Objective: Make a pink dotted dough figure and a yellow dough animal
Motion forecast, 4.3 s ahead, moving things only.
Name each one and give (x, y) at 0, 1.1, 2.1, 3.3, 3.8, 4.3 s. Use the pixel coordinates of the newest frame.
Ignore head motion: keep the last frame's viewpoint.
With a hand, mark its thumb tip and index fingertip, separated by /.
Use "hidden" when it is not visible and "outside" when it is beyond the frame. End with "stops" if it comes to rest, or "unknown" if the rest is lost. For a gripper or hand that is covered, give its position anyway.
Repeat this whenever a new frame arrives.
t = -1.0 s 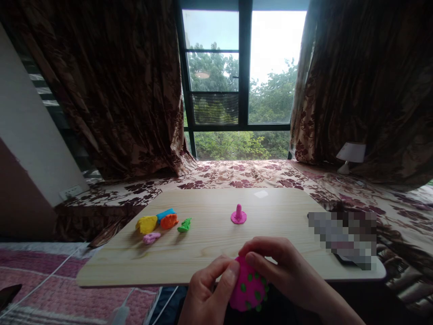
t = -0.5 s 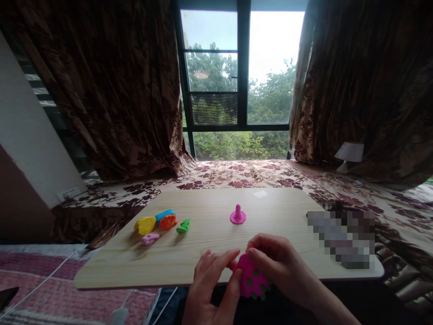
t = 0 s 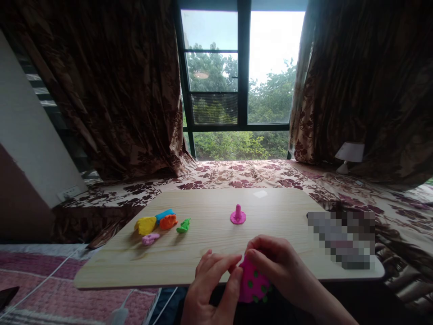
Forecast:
pink dough cap with green dots: (252, 280) (248, 281) (247, 286) (246, 281) (247, 280) (243, 280)
left hand: (241, 271)/(243, 258) (229, 256)/(244, 266) (240, 265)/(251, 271) (238, 261)/(248, 274) (241, 261)/(246, 278) (240, 258)/(242, 272)
right hand: (247, 253)/(248, 264) (250, 255)/(248, 265) (248, 258)/(248, 268) (247, 261)/(248, 269) (247, 265)/(248, 274) (249, 258)/(248, 272)

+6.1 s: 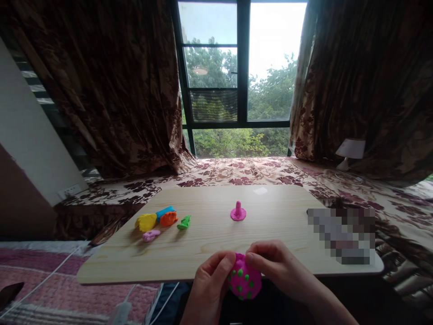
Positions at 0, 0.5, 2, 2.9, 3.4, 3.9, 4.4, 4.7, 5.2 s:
pink dough cap with green dots: (244, 277) (245, 275) (252, 283) (248, 274) (249, 273) (246, 271) (247, 269) (245, 265) (244, 269)
left hand: (236, 253)/(238, 258) (238, 256)/(240, 252) (242, 261)/(245, 260) (241, 258)/(244, 253) (243, 255)/(249, 253) (241, 256)/(245, 254) (242, 257)/(244, 255) (235, 249)/(239, 246) (234, 246)/(242, 243)
right hand: (247, 256)/(252, 273) (242, 257)/(249, 271) (249, 250)/(247, 261) (251, 251)/(247, 255) (249, 254)/(246, 266) (253, 252)/(251, 261) (254, 251)/(255, 263) (253, 245)/(252, 262) (252, 239)/(252, 259)

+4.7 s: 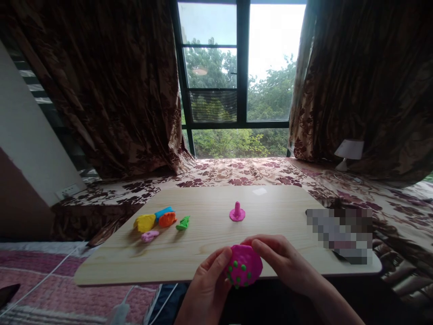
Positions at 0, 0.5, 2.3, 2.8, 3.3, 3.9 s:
pink dough cap with green dots: (244, 265) (243, 270) (236, 204) (236, 203) stops
right hand: (252, 246)/(251, 263) (251, 240)/(251, 260) (241, 198)/(239, 197) (242, 198)/(240, 198) (243, 199)/(241, 199) (252, 200)/(250, 201)

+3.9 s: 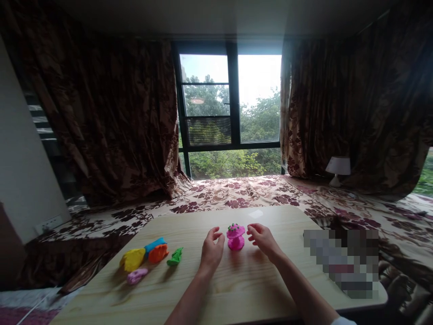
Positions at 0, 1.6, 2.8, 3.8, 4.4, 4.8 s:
pink dough cap with green dots: (235, 231) (233, 233) (226, 292) (229, 296) stops
left hand: (222, 231)/(220, 227) (222, 226)/(226, 223) (221, 294)/(221, 279) (220, 298)/(220, 279) (224, 299)/(223, 279) (221, 299)/(223, 283)
right hand: (248, 226)/(247, 227) (238, 237)/(239, 239) (242, 307)/(240, 303) (249, 299)/(234, 281) (255, 300)/(240, 273) (259, 297)/(242, 280)

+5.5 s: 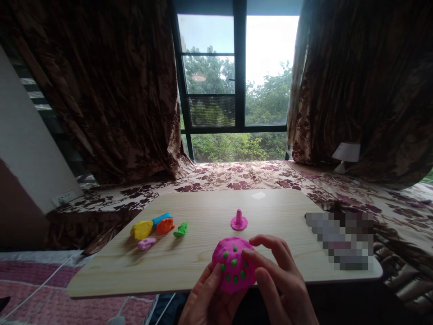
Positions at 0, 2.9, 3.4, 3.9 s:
right hand: (259, 270)/(243, 256) (242, 309)/(235, 282) (244, 290)/(235, 271) (245, 284)/(233, 266)

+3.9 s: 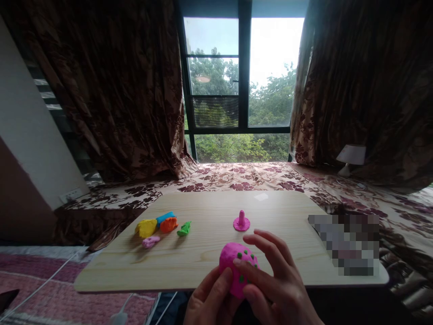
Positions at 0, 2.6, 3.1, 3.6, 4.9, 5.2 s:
right hand: (252, 284)/(239, 266) (255, 276)/(244, 265) (255, 280)/(243, 264) (262, 275)/(246, 260) (258, 277)/(246, 263) (252, 278)/(241, 265)

